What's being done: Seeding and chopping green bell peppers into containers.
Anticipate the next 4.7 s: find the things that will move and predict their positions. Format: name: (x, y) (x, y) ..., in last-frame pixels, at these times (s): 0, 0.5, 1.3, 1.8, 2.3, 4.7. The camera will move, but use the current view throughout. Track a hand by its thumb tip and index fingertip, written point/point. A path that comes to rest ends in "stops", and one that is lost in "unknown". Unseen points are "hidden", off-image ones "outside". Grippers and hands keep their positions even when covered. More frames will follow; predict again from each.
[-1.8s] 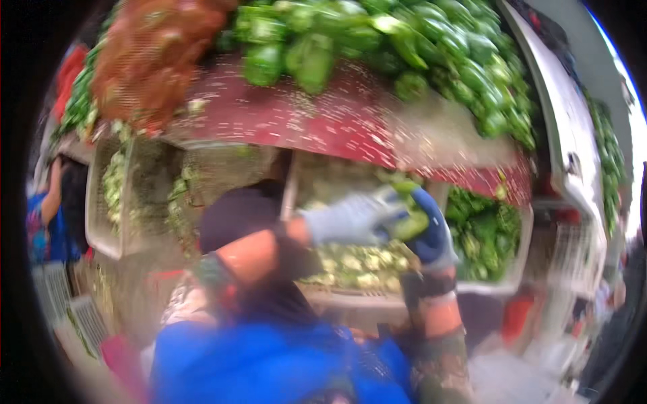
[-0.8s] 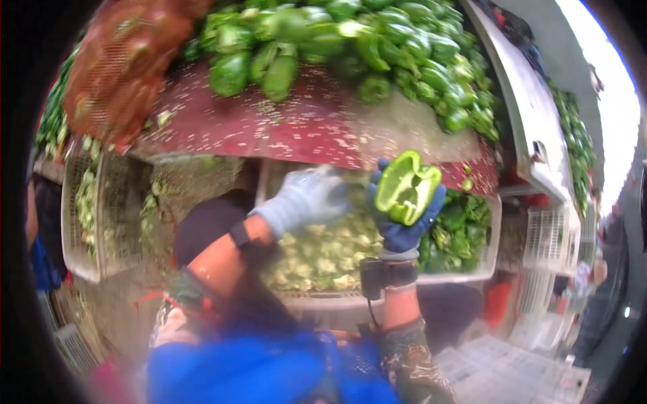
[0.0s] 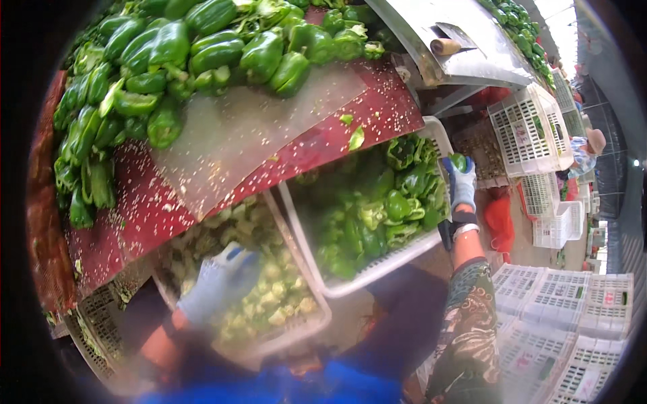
green bell pepper half: hidden hidden (133, 96) (165, 232) (232, 245) (253, 226)
left hand: (253, 275)/(251, 260) (260, 274)/(258, 260) (199, 262)/(190, 243) (161, 238)/(167, 209) (186, 254)/(178, 223) (210, 237)/(223, 227)
right hand: (431, 158)/(449, 154) (431, 137)/(421, 127) (131, 115)/(132, 78) (183, 273)/(159, 260) (252, 227)/(226, 213) (416, 138)/(423, 129)

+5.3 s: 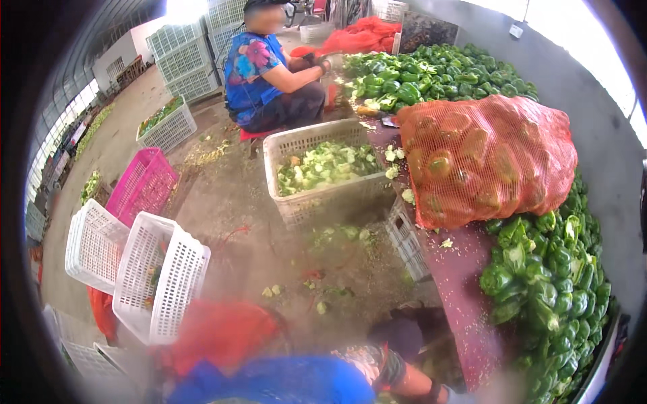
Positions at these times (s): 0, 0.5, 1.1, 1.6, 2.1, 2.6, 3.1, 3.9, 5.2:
green bell pepper: (528, 367) (528, 367) (528, 367) (528, 367) (528, 367) (528, 367) (527, 358) (509, 387) (493, 365)
left hand: outside outside outside outside outside outside (483, 399)/(490, 387) (500, 390)/(508, 374) (488, 345)/(484, 333)
right hand: outside outside outside outside outside outside (512, 354)/(533, 353) (497, 398)/(500, 386) unknown

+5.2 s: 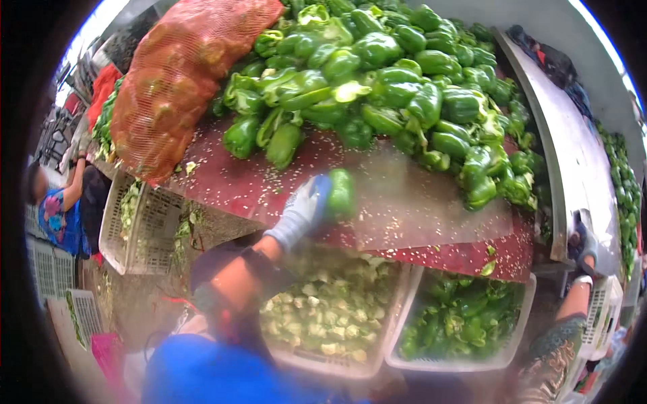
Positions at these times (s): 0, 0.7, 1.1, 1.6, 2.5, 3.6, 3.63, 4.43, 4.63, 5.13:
cleaver with wooden handle: (583, 228) (361, 229) (327, 198) (403, 259) (400, 262) (393, 206) (397, 206) (425, 235) (561, 220) (559, 206)
green bell pepper: (340, 194) (347, 196) (329, 190) (306, 194) stops
small green bell pepper: (354, 132) (354, 132) (354, 132) (354, 132) (393, 197) (410, 220) stops
long green bell pepper: (284, 144) (284, 144) (284, 144) (284, 144) (284, 144) (284, 144) (264, 145) (272, 180) stops
left hand: (308, 186)/(300, 179) (310, 193)/(308, 183) (323, 193)/(308, 179) (324, 162)/(319, 138) (382, 217)/(395, 191) (277, 157)/(251, 131) (281, 157)/(253, 128) (273, 190)/(258, 172) (272, 182)/(258, 160) (339, 221)/(342, 194)
right hand: (563, 212)/(561, 216) (378, 282)/(398, 261) (346, 239)/(363, 215) (390, 300)/(401, 289) (377, 294)/(393, 283) (390, 250)/(410, 231) (390, 251)/(410, 232) (401, 290)/(415, 277) (539, 246)/(560, 237) (540, 200)/(551, 189)

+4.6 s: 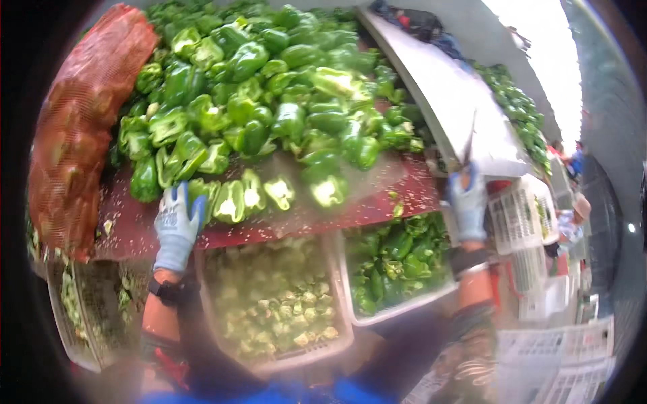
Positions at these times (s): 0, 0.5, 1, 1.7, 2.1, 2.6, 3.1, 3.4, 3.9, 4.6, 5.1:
large green bell pepper half: (361, 149) (361, 149) (355, 130) (302, 254) (299, 279) (300, 306) (312, 300) (301, 298) (302, 283) (431, 286) hidden
left hand: (200, 202)/(182, 187) (267, 213)/(262, 189) (311, 275)/(304, 255) (300, 243)/(298, 223) (294, 293)/(299, 261) (299, 317)/(301, 283) (286, 286)/(283, 272) (311, 289)/(311, 276) (300, 274)/(305, 263) (282, 286)/(279, 273) (297, 305)/(295, 289)
right hand: (456, 175)/(474, 161) (445, 138)/(454, 126) (346, 135)/(369, 118) (332, 251)/(316, 231) (302, 275)/(303, 253) (305, 302)/(297, 285) (339, 279)/(306, 272) (319, 277)/(298, 267) (313, 257)/(292, 253) (434, 270)/(442, 268) (363, 268)/(374, 260)

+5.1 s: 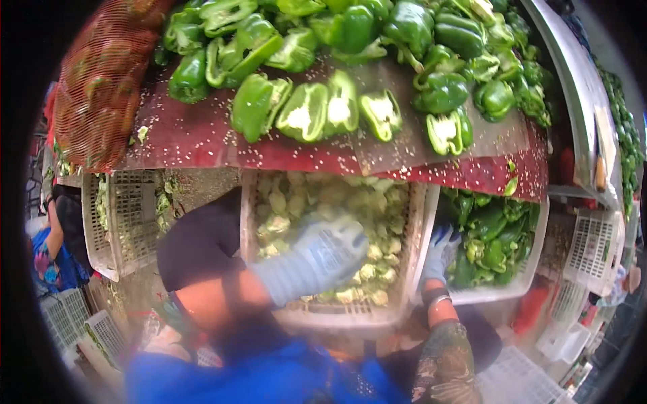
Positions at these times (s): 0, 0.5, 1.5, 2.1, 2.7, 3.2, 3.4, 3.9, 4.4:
small green bell pepper half: (381, 114) (379, 110) (411, 269) (371, 290) (373, 301) hidden hidden hidden hidden
left hand: (354, 266)/(359, 246) (358, 238)/(354, 216) (387, 269)/(400, 246) (353, 297)/(377, 278) (353, 306)/(371, 288) (369, 241)/(365, 215) (366, 236)/(361, 210) (351, 122)/(333, 89) (356, 150)/(365, 120)
right hand: (437, 229)/(452, 224) (375, 119)/(393, 85) (465, 236)/(432, 208) (390, 270)/(370, 249) (379, 299)/(376, 270) (465, 223)/(472, 215) (423, 155)/(431, 137) (364, 101)/(386, 74) (365, 184)/(377, 161)

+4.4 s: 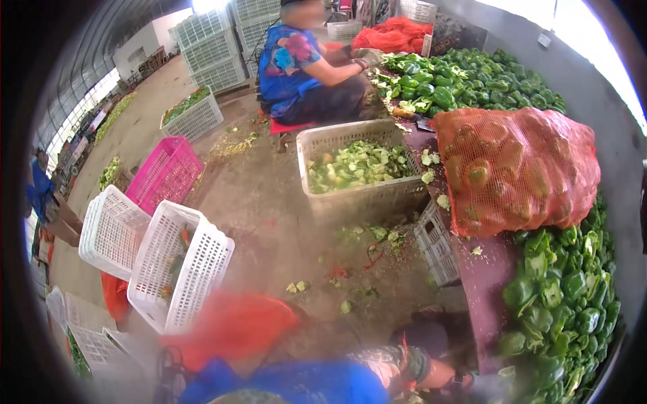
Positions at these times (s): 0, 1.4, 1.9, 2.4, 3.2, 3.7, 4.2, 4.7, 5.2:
left hand: (503, 397)/(511, 389) outside outside (419, 397)/(433, 377) outside/(441, 403) outside/(449, 403) unknown
right hand: outside outside outside (442, 398)/(427, 403) outside/(439, 398) outside outside outside outside

